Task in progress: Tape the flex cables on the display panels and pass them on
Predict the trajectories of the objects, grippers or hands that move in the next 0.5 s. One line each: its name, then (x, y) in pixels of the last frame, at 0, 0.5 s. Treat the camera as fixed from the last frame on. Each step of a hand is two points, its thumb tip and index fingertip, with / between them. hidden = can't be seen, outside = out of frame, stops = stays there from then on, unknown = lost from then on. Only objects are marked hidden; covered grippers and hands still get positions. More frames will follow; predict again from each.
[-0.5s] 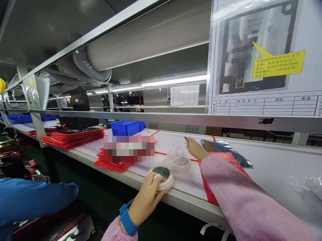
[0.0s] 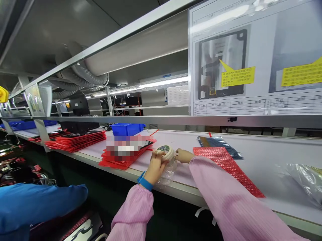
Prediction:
roll of masking tape: (165, 164) (170, 156)
black tweezers: (196, 150) (232, 181)
right hand: (173, 157)/(175, 154) (238, 188)/(226, 174)

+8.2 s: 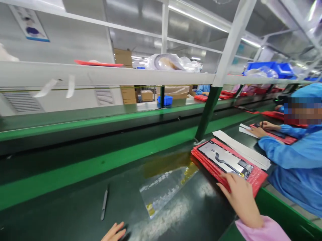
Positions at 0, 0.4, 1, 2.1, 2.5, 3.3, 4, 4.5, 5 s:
display panel with flex cable: (225, 160) (225, 160) (221, 166) outside outside outside stops
red bubble-wrap sleeve: (231, 165) (230, 165) (228, 171) outside outside outside stops
right hand: (219, 182)/(217, 178) (240, 185)/(236, 187) (229, 193)/(225, 195) outside outside outside outside outside outside

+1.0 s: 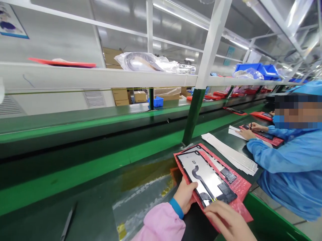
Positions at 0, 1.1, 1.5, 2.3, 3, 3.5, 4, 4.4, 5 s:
display panel with flex cable: (205, 177) outside outside outside stops
red bubble-wrap sleeve: (210, 185) outside outside outside stops
left hand: (202, 182)/(197, 171) outside unknown
right hand: (211, 212)/(206, 214) outside outside outside outside outside outside outside outside

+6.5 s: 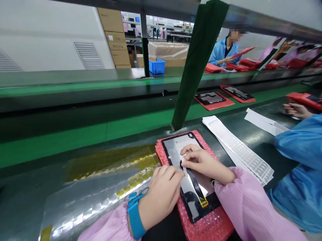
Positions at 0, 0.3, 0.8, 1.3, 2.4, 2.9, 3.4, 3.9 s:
short white tape strip: (184, 169) (182, 171) (187, 163) (185, 160) outside hidden hidden hidden
left hand: (178, 182)/(185, 181) (181, 186)/(186, 179) outside/(176, 222) (185, 184)/(184, 180) unknown
right hand: (179, 163)/(185, 168) (179, 163)/(182, 163) (193, 140)/(196, 142) (207, 152)/(210, 157) outside outside outside outside

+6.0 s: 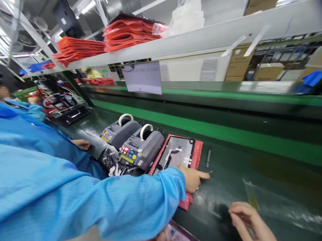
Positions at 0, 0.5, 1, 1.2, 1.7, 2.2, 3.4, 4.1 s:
display panel with flex cable: hidden outside outside outside outside outside outside (301, 120)
red bubble-wrap sleeve: hidden outside outside outside outside outside outside (305, 126)
short white tape strip: hidden (261, 239) outside (273, 240) outside hidden outside hidden
short white tape strip: hidden hidden hidden (260, 221) outside outside hidden (318, 161)
right hand: (234, 212)/(230, 208) (254, 240)/(253, 235) (279, 234)/outside (279, 236)/outside outside unknown

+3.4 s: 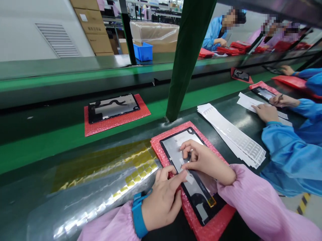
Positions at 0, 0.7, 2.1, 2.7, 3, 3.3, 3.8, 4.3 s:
black tweezers: outside outside hidden (76, 226) outside outside stops
display panel with flex cable: (114, 108) (81, 117) hidden outside outside outside outside outside
red bubble-wrap sleeve: (117, 114) (85, 123) outside outside stops
short white tape strip: hidden (41, 194) hidden outside outside outside outside outside
left hand: (175, 191)/(188, 172) outside/(52, 192) unknown
right hand: (180, 167)/(181, 153) (123, 132)/(118, 130) outside (32, 235)/(65, 215) outside outside outside outside

